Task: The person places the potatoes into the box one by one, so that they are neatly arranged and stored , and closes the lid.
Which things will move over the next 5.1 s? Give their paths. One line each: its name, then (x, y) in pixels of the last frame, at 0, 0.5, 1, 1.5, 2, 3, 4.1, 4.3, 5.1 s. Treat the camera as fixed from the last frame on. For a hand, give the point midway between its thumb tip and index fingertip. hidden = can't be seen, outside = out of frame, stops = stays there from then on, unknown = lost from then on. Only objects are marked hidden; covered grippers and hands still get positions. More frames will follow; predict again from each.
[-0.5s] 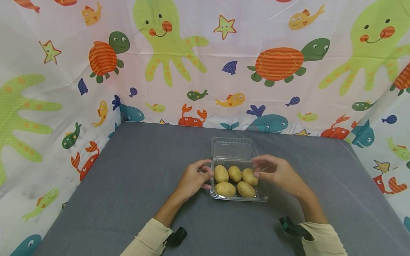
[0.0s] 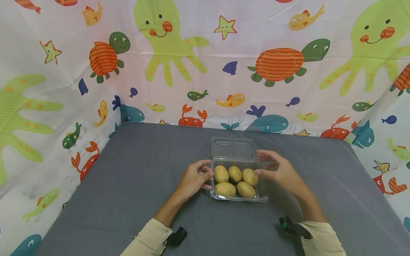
clear plastic box's hinged lid: (234, 149) (235, 149) (235, 148) (236, 142) (238, 139) (241, 156) (241, 172) (240, 174) (240, 178)
right hand: (256, 161) (258, 161) (258, 160) (262, 156) (264, 154) (268, 158) (268, 173) (268, 175) (266, 180)

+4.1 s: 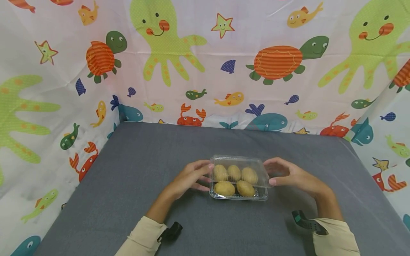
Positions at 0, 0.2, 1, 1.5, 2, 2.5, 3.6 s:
left hand: (214, 163) (214, 164) (214, 169) (213, 174) stops
right hand: (267, 171) (267, 174) (266, 179) stops

